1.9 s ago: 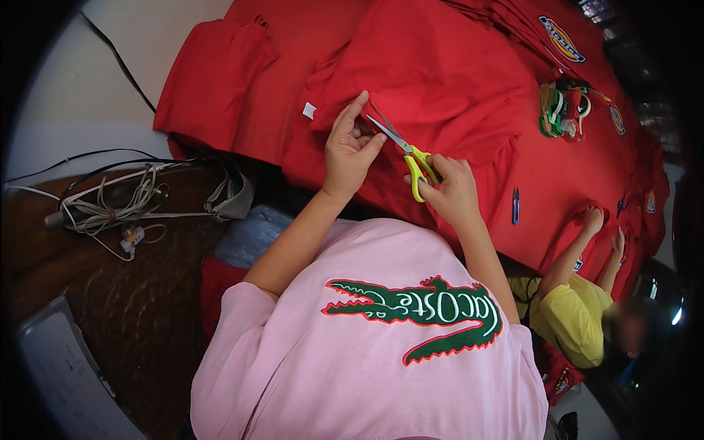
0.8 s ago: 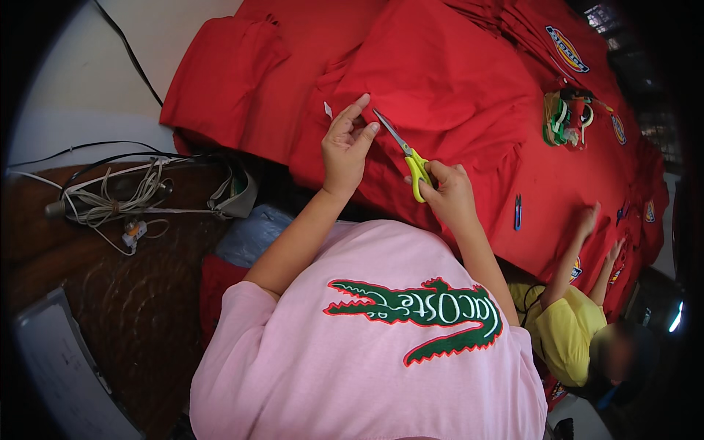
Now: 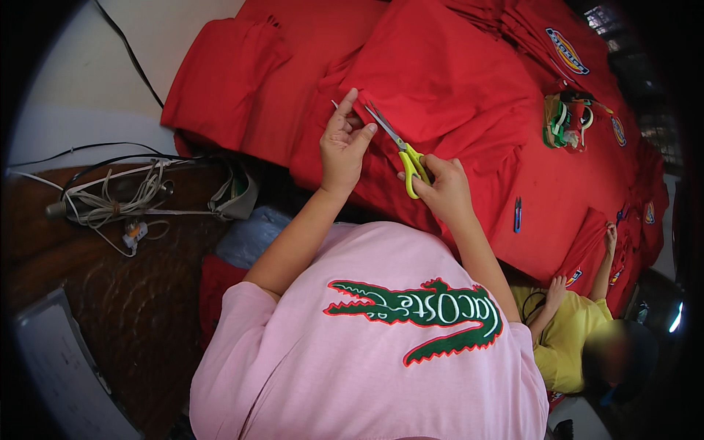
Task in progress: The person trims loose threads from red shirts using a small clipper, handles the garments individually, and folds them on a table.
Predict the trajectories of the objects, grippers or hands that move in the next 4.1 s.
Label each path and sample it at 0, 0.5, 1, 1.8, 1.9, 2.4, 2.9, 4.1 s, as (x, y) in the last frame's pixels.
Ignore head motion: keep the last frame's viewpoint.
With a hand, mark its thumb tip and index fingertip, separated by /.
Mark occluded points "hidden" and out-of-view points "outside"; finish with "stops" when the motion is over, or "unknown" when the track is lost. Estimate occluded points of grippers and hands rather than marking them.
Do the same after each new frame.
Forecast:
yellow-handled scissors: (405, 153) (400, 147) (401, 149) (489, 145) (524, 169) (530, 205) (525, 209) (525, 209)
red Dickies tank top: (429, 82) (427, 76) (426, 76) (417, 86) (419, 90) (450, 111) (483, 128) (475, 349)
left hand: (375, 131)/(351, 92) (379, 138)/(352, 87) (375, 135)/(350, 91) (344, 132)/(334, 96) (331, 132)/(326, 101) (364, 138)/(371, 125) (452, 116)/(456, 104) (485, 400)/(483, 390)
right hand: (409, 178)/(421, 169) (402, 171)/(419, 165) (405, 174)/(419, 170) (482, 164)/(484, 163) (515, 181)/(521, 187) (521, 211)/(521, 216) (488, 142)/(516, 125) (428, 299)/(418, 287)

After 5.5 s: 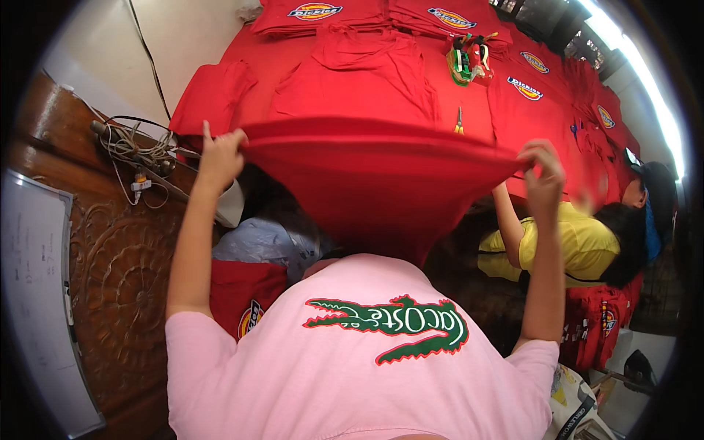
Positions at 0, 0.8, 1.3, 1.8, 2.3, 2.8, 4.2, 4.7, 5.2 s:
red Dickies tank top: (374, 181) (388, 112) outside (341, 76) (356, 105) (340, 115) (352, 101) (348, 106) (351, 111)
left hand: (236, 148)/(243, 139) (127, 76)/(137, 68) (119, 49)/(112, 44) (240, 145)/(230, 139) (256, 163)/(251, 157) (247, 167)/(245, 170) (253, 149)/(249, 149) (253, 122)/(249, 126) (290, 112)/(285, 101)
right hand: (526, 166)/(522, 160) (594, 154)/(613, 155) (575, 13)/(579, 3) (443, 152)/(441, 145) (443, 157)/(445, 145) (460, 161)/(462, 159) (438, 116)/(443, 117) (454, 105)/(457, 113) (447, 134)/(450, 129)

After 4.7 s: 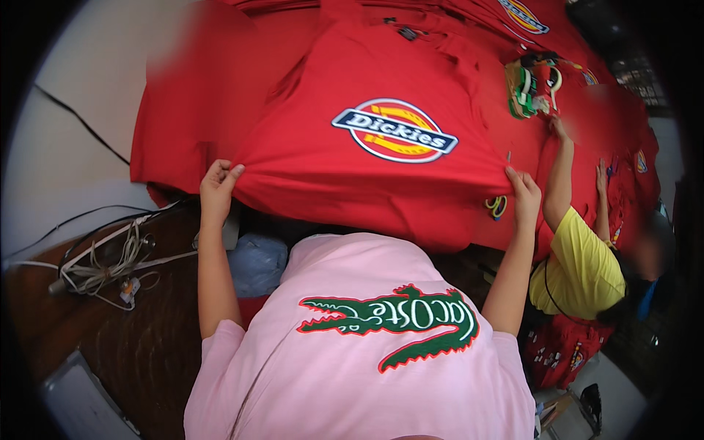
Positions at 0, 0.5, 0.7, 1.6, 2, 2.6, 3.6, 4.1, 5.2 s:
red Dickies tank top: (374, 148) (378, 159) (382, 151) (381, 156) (383, 154) (389, 147) (422, 371) (388, 295) (388, 171)
left hand: (241, 168)/(236, 171) (292, 155)/(283, 134) (304, 162)/(294, 140) (296, 133)/(287, 128) (318, 91)/(319, 91) (343, 59)/(369, 75) (324, 377)/(349, 379) (314, 298)/(316, 280) (310, 88)/(305, 75)
right hand: (507, 168)/(508, 178) (486, 188)/(491, 181) (457, 190)/(459, 175) (495, 206)/(498, 210) (502, 188)/(509, 194) (478, 103)/(480, 104) (522, 323)/(514, 309) (447, 323)/(430, 320) (500, 160)/(509, 157)

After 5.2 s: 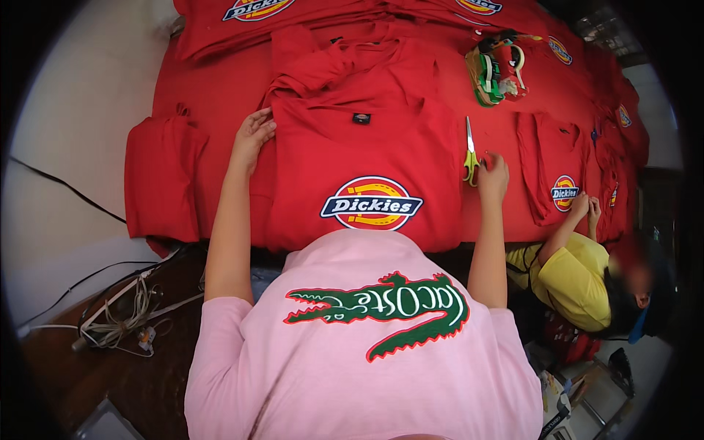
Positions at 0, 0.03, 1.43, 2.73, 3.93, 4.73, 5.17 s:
small blue thread clipper: (484, 165) (483, 167) (470, 120) (403, 154) (427, 148) (419, 154) (419, 154)
red Dickies tank top: (365, 187) (365, 187) (381, 181) (382, 170) (387, 183) (394, 192) (393, 195)
left hand: (274, 123)/(269, 109) (274, 123)/(268, 111) (427, 117)/(428, 117) (387, 158)/(390, 151) (398, 155)/(397, 145) (393, 163)/(398, 149) (392, 164)/(396, 150)
right hand: (479, 152)/(489, 146) (482, 162)/(492, 156) (454, 122)/(458, 128) (401, 157)/(406, 145) (420, 151)/(428, 143) (413, 159)/(418, 148) (410, 158)/(417, 151)

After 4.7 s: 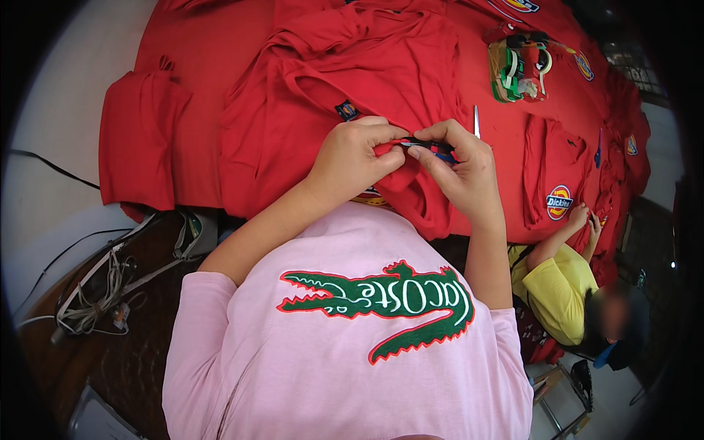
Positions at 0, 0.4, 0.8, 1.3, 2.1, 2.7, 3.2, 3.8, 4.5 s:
small blue thread clipper: (429, 148) (430, 149) (429, 146) (434, 141) (482, 180) (348, 102) (360, 82) (419, 84) (490, 176)
red Dickies tank top: (391, 181) (390, 184) (389, 184) (389, 182) (365, 151) (326, 149) (321, 137) (337, 160) (353, 163)
left hand: (395, 150)/(402, 134) (394, 150)/(400, 135) (394, 149)/(402, 134) (396, 148)/(400, 133) (378, 78)/(384, 64) (293, 71)/(300, 69) (297, 84)/(302, 67) (263, 198)/(253, 200) (244, 204)/(231, 200)
right hand: (418, 150)/(426, 139) (416, 149)/(425, 141) (415, 147)/(424, 138) (424, 136)/(431, 131) (469, 175)/(475, 174) (341, 75)/(328, 83) (348, 58)/(342, 73) (406, 60)/(411, 67) (473, 170)/(468, 172)

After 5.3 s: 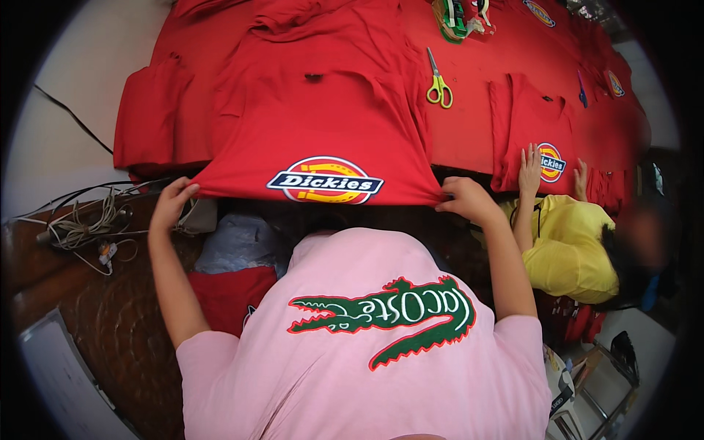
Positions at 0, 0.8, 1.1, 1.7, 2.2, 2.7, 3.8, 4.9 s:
small blue thread clipper: hidden hidden hidden (472, 26) (446, 136) (463, 143) (439, 91) (422, 94)
red Dickies tank top: (324, 148) (304, 99) (310, 254) (309, 77) (307, 91) (308, 93) (303, 100) (301, 95)
left hand: (193, 184)/(191, 190) (33, 202)/(28, 192) (116, 231)/(131, 250) (168, 60)/(175, 59) (216, 151)/(220, 148) (212, 157)/(215, 157) (219, 111)/(214, 108) (245, 62)/(240, 59)

